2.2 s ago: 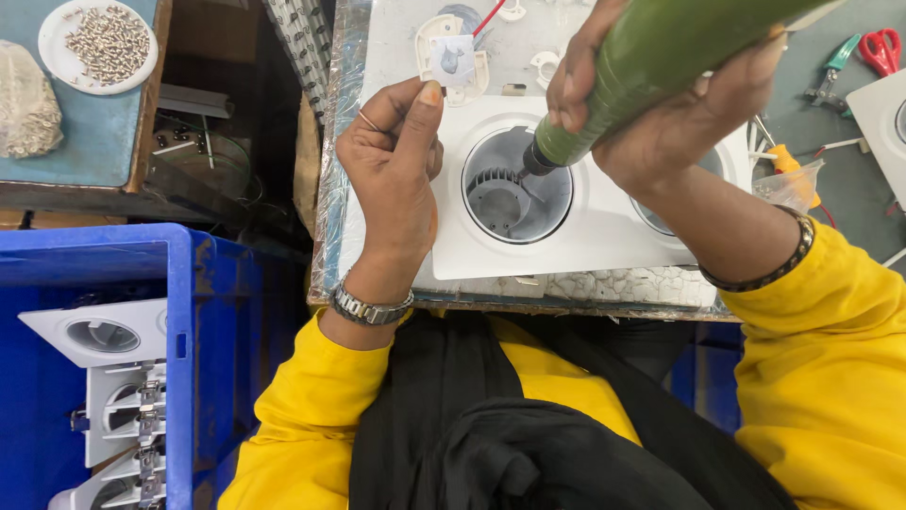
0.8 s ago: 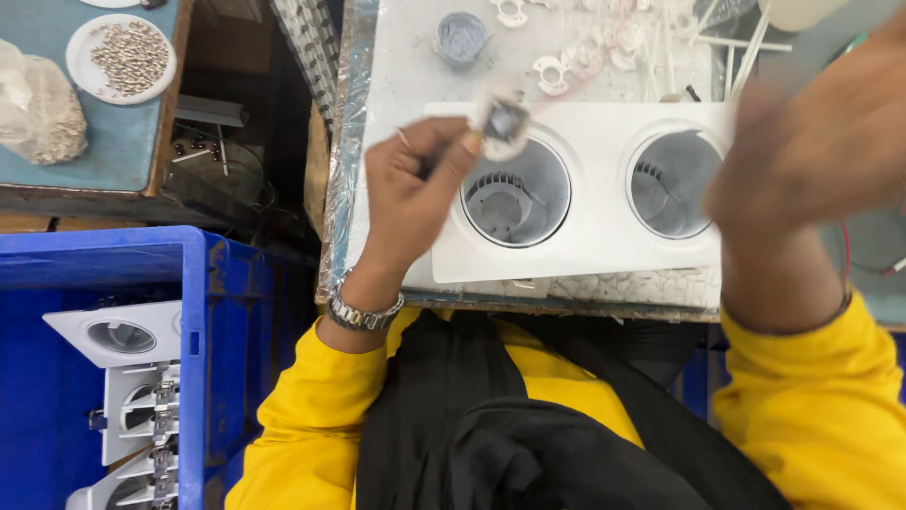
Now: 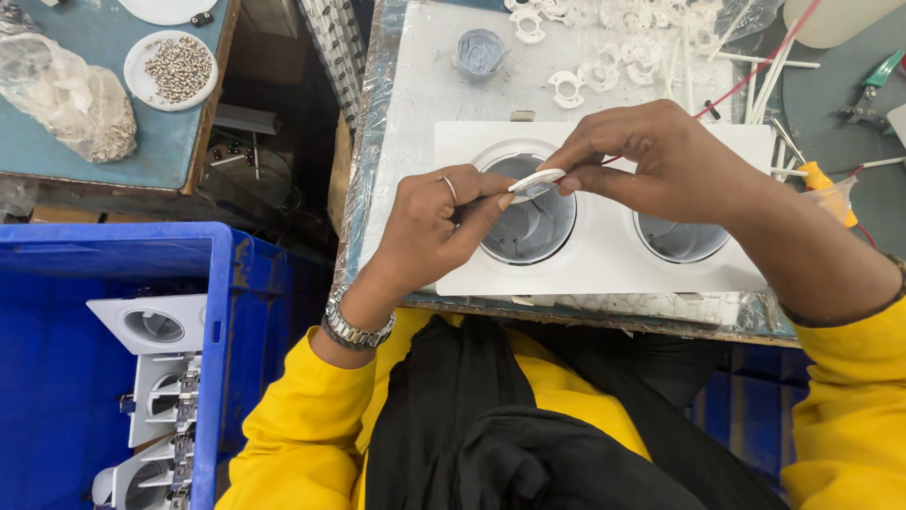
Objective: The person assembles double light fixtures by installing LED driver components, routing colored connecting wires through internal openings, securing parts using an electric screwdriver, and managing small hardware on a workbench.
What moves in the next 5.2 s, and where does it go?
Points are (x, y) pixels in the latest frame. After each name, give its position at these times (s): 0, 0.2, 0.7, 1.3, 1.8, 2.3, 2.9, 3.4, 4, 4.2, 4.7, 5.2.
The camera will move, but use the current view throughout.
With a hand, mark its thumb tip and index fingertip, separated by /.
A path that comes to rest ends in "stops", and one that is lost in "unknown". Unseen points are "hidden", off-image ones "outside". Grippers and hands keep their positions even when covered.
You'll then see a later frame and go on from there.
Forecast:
wired LED module in white holder: (537, 183) (538, 182) (532, 184) (521, 216) (520, 205) (522, 210) (515, 218) (519, 214) (526, 218) (529, 221) (524, 219) (521, 222)
left hand: (506, 201)/(514, 182) (506, 201)/(512, 183) (506, 199)/(512, 190) (498, 231)/(499, 221) (555, 307)/(479, 251) (541, 333)/(514, 239) (551, 328)/(518, 239) (553, 308)/(519, 238) (515, 298)/(532, 240) (527, 313)/(535, 242) (524, 308)/(535, 245) (527, 314)/(525, 248)
right hand: (567, 189)/(549, 173) (567, 187)/(552, 174) (565, 185)/(544, 163) (571, 209)/(539, 215) (564, 217)/(564, 210) (560, 224)/(562, 217) (594, 170)/(569, 163) (647, 151)/(635, 140) (714, 127)/(712, 125) (820, 125)/(814, 127) (754, 227)/(758, 222) (725, 220)/(727, 221)

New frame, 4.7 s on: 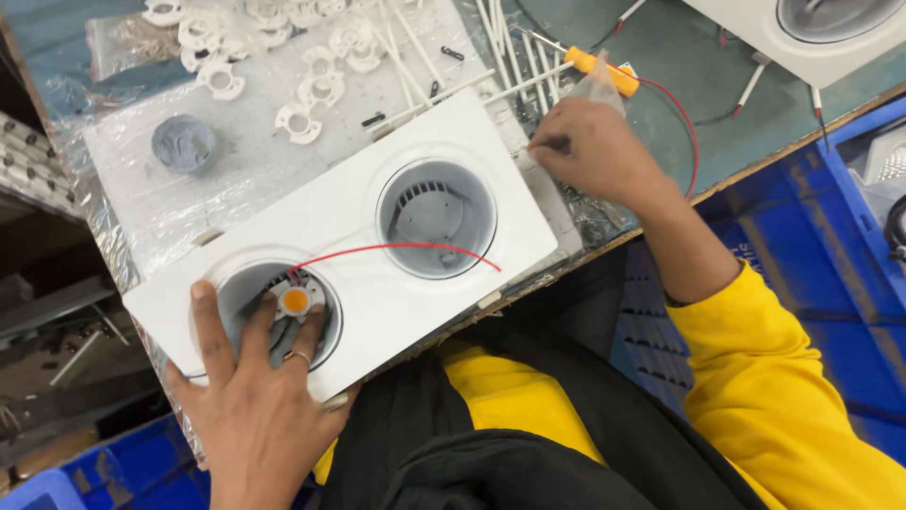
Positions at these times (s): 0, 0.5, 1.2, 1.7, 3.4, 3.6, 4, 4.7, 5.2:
white double light fixture: (351, 255) (360, 261) (353, 274) (325, 299) (306, 285) (300, 286) (310, 297) stops
green electric screwdriver: hidden hidden hidden hidden hidden (132, 101) (279, 197) (217, 236) (86, 323)
wired LED module in white holder: (294, 300) (295, 303) (305, 299) (292, 303) (285, 296) stops
left hand: (351, 381)/(321, 317) (360, 382)/(319, 322) (346, 379)/(316, 321) (311, 384)/(293, 351) (308, 380)/(293, 365) (305, 383)/(291, 366) (300, 373)/(286, 365) (312, 373)/(287, 366) (336, 369)/(293, 349)
right hand: (536, 154)/(537, 146) (514, 156)/(520, 154) (508, 99)/(498, 87) (300, 294)/(288, 284) unknown

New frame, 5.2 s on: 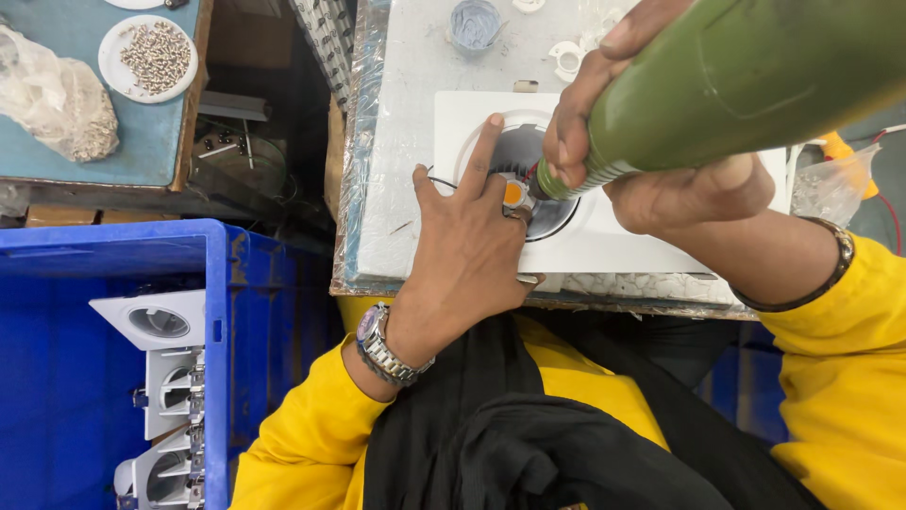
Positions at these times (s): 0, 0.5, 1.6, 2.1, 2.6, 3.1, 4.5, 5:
white double light fixture: (602, 195) (614, 186) (565, 287) (570, 293) (612, 235) (629, 182) (619, 180) (621, 185)
green electric screwdriver: (701, 88) (699, 54) hidden hidden hidden hidden hidden (603, 73)
wired LED module in white holder: (512, 193) (518, 187) hidden hidden (528, 209) (523, 186) stops
left hand: (535, 275)/(509, 238) (512, 275)/(500, 246) (480, 312)/(484, 291) (488, 305)/(482, 295) (561, 328)/(532, 247) (485, 162)/(486, 119) (478, 167)/(483, 130) (479, 166)/(485, 128)
right hand: (746, 168)/(608, 44) (831, 37)/outside (726, 152)/(728, 145) (729, 161)/(731, 154) (713, 171)/(714, 159) (601, 174)/(591, 156) unknown

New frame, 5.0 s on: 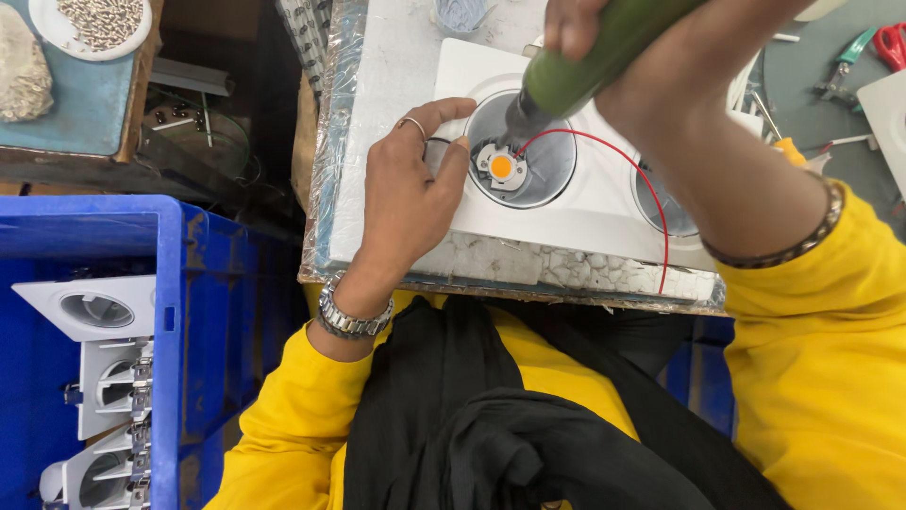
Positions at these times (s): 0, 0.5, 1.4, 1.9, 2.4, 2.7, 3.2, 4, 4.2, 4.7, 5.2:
white double light fixture: (602, 167) (601, 168) (591, 163) (604, 162) (604, 175) (602, 194) (611, 218) (578, 169) (586, 190) (599, 205) (508, 217)
green electric screwdriver: (587, 50) (595, 54) (642, 67) (598, 48) (667, 21) hidden hidden hidden hidden hidden hidden
wired LED module in white holder: (501, 167) (501, 167) (501, 167) (501, 167) (501, 167) (508, 183) (526, 192) (524, 184) (522, 194) (519, 202) (439, 186)
left hand: (460, 145)/(466, 107) (463, 144)/(468, 104) (467, 154)/(473, 120) (467, 158)/(475, 128) (457, 174)/(465, 148) (458, 216)/(469, 178) (553, 166)/(563, 80) (523, 151)/(485, 114) (526, 162)/(491, 118) (542, 183)/(515, 135) (536, 189)/(533, 107)
right hand: outside/(612, 36) (732, 41)/(572, 43) (659, 113)/(555, 46) (659, 56)/(551, 19) (708, 1)/outside (557, 197)/(555, 160) (539, 249)/(546, 237) outside (835, 183)/(866, 165) (712, 210)/(765, 154) (628, 249)/(687, 198)

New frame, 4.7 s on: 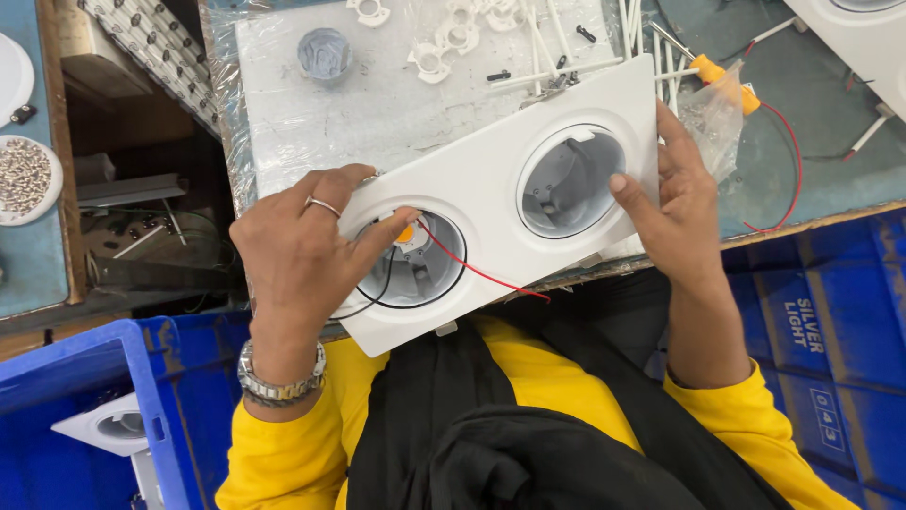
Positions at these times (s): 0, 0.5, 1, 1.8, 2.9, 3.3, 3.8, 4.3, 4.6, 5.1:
white double light fixture: (488, 213) (420, 242) (381, 255) (436, 223) (417, 219) stops
wired LED module in white holder: (406, 234) (338, 235) hidden hidden hidden hidden hidden hidden hidden hidden
square LED chip with red and black wires: hidden hidden hidden (799, 41) (612, 316) (388, 430) (434, 373) (557, 239) (513, 216) (483, 219)
white plastic LED holder ring: hidden hidden hidden hidden hidden hidden outside (553, 196) (514, 202) (480, 213)
left hand: (409, 216)/(364, 180) (385, 233)/(343, 162) (505, 221)/(498, 154) (535, 172)/(539, 113) (552, 333)/(584, 291) (361, 447)/(346, 448) (401, 390)/(401, 388) (521, 258)/(515, 250) (480, 229)/(476, 220) (448, 233)/(454, 222)
right hand: (611, 180)/(649, 106) (545, 240)/(593, 170) (556, 246)/(561, 191) (813, 20)/(813, 15) (649, 309)/(639, 302) (532, 13)/(532, 5) (496, 4)/outside (563, 217)/(581, 157) (521, 237)/(540, 172) (498, 244)/(512, 180)

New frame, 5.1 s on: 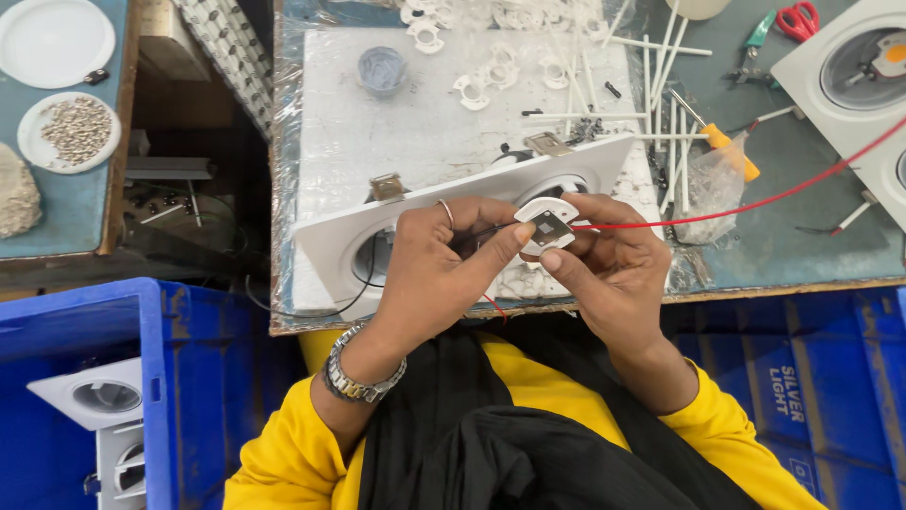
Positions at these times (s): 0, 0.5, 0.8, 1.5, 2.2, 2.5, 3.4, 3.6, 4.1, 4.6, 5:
square LED chip with red and black wires: (548, 228) (493, 228) (249, 26) (318, 60) (317, 59) (319, 62) (328, 72) (330, 73) (335, 78) (343, 77) (343, 71)
white plastic LED holder ring: (546, 222) (492, 222) (249, 26) (317, 59) (316, 58) (318, 62) (331, 75) (333, 77) (337, 79) (343, 79) (344, 74)
small paste applicator stick: hidden hidden (393, 65) (394, 48) (396, 54) (392, 54) (411, 45) (401, 41) (406, 45) (356, 48) (346, 58)
left hand: (525, 232)/(525, 226) (451, 235)/(454, 230) (238, 38)/(245, 46) (310, 71)/(322, 78) (310, 72)/(323, 78) (311, 72)/(325, 82) (323, 82)/(334, 88) (325, 85)/(335, 88) (329, 86)/(339, 95) (333, 85)/(345, 95) (333, 85)/(344, 89)
right hand: (554, 253)/(573, 200) (515, 222)/(523, 170) (412, 59)/(397, 30) (395, 40)/(401, 34) (396, 41)/(400, 43) (393, 42)/(395, 42) (419, 22)/(423, 26) (414, 28)/(413, 29) (414, 25)/(412, 25) (370, 30)/(366, 30) (365, 48)/(358, 44)

